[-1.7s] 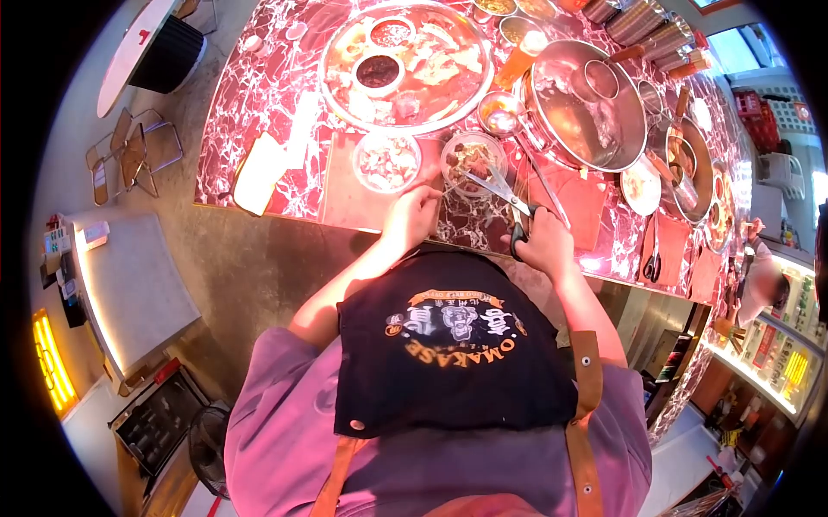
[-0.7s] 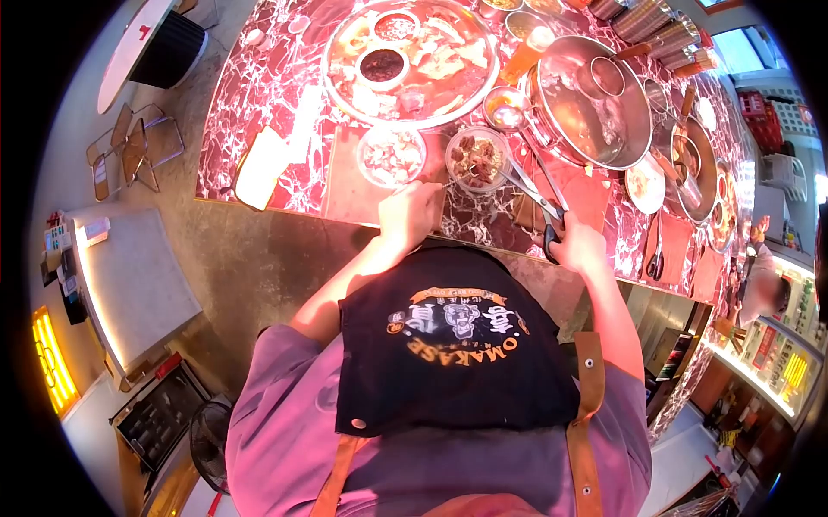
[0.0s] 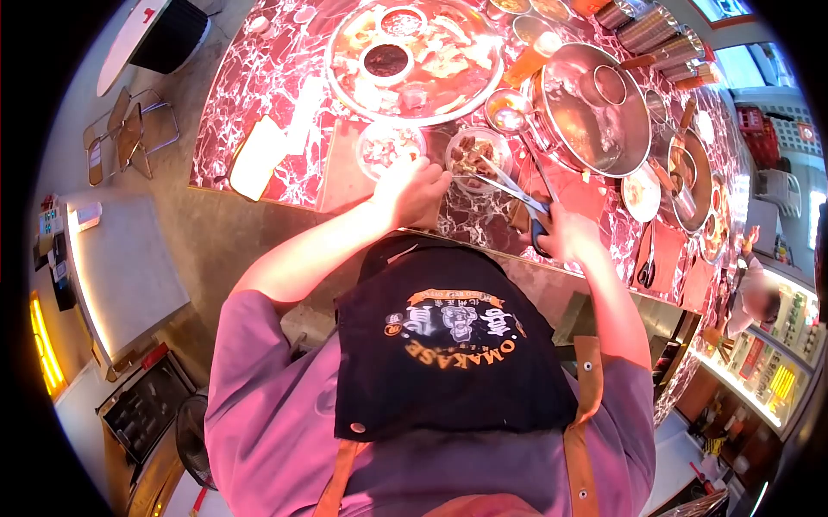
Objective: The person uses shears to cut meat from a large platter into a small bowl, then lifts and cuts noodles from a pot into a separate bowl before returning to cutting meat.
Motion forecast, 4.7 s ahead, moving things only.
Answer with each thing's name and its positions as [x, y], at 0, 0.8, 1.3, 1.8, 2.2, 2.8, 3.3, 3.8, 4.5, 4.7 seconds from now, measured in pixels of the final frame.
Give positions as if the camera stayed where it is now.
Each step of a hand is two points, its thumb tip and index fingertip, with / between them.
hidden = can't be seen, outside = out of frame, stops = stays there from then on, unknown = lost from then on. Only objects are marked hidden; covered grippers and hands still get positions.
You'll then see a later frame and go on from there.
black-handled kitchen shears: [528, 200] [527, 197] [539, 202] [533, 201] [529, 198] [519, 206] [521, 192] [515, 187] [494, 130] [475, 76]
thin metal fork: [462, 174] [458, 181] [456, 173] [466, 176] [460, 175] [465, 193] [408, 170] [366, 123] hidden hidden
left hand: [432, 190]/[445, 177] [434, 189]/[437, 184] [436, 184]/[440, 178] [444, 189]/[447, 183] [443, 188]/[449, 186] [444, 209]/[450, 208] [390, 194]/[397, 189] [345, 152]/[352, 145] [358, 99]/[363, 98] [361, 100]/[366, 97]
right hand: [530, 239]/[559, 220] [535, 231]/[558, 213] [553, 229]/[567, 222] [549, 229]/[559, 222] [534, 234]/[554, 222] [523, 235]/[542, 227] [529, 221]/[541, 217] [517, 224]/[537, 217] [502, 160]/[520, 139] [480, 102]/[497, 85]

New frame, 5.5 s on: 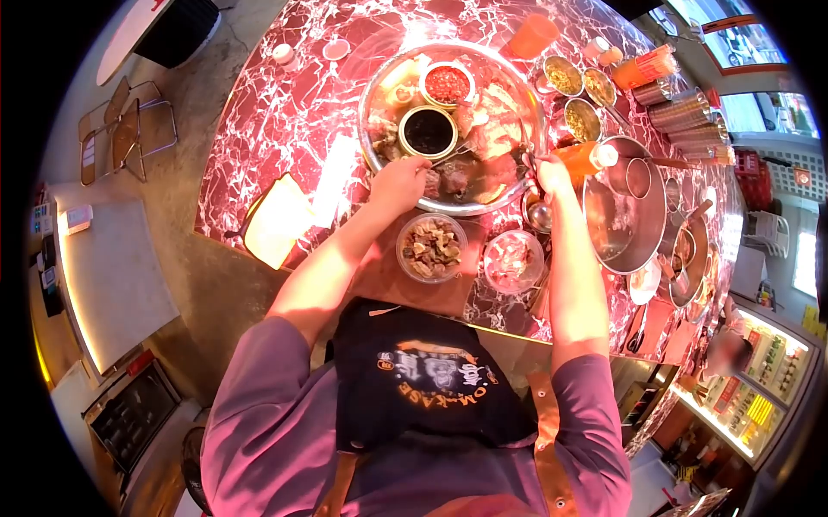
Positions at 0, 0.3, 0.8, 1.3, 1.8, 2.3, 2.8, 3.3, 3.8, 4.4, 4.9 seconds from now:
black-handled kitchen shears: [533, 165] [530, 185] [516, 188] [524, 173] [511, 198] [533, 155] [532, 162] [547, 176] [545, 145] [552, 171] [546, 161]
thin metal fork: [441, 160] [439, 165] [453, 146] hidden hidden hidden hidden [493, 133] [481, 139] [491, 136] [499, 136]
left hand: [423, 170]/[426, 165] [418, 173]/[422, 171] [440, 149]/[443, 147] [431, 159]/[434, 157] [419, 162]/[421, 161] [455, 96]/[454, 92] [471, 111]/[474, 111] [478, 140]/[480, 138] [473, 153]/[473, 151] [479, 146]/[482, 144] [485, 144]/[488, 140]
right hand: [524, 156]/[526, 160] [538, 219]/[550, 203] [526, 217]/[535, 204] [527, 191]/[531, 186] [522, 232]/[532, 209] [531, 178]/[548, 167] [532, 185]/[546, 177] [550, 220]/[569, 201] [558, 168]/[566, 155] [553, 196]/[559, 184] [549, 199]/[565, 177]

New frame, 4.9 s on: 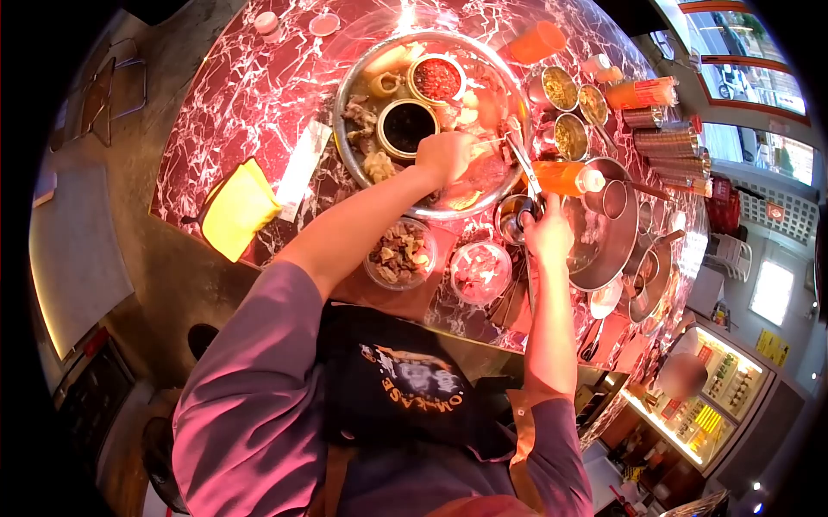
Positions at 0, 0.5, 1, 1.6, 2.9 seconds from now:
black-handled kitchen shears: [530, 177] [517, 168] [534, 260] [493, 334] [513, 288]
thin metal fork: [485, 143] [482, 138] [471, 197] [465, 288] hidden
left hand: [469, 150]/[472, 145] [465, 146]/[464, 142] [450, 207]/[454, 196] [445, 296]/[448, 290] [370, 79]/[367, 76]
right hand: [527, 216]/[546, 196] [510, 198]/[533, 180] [524, 306]/[550, 282] [483, 367]/[500, 353] [508, 318]/[521, 298]

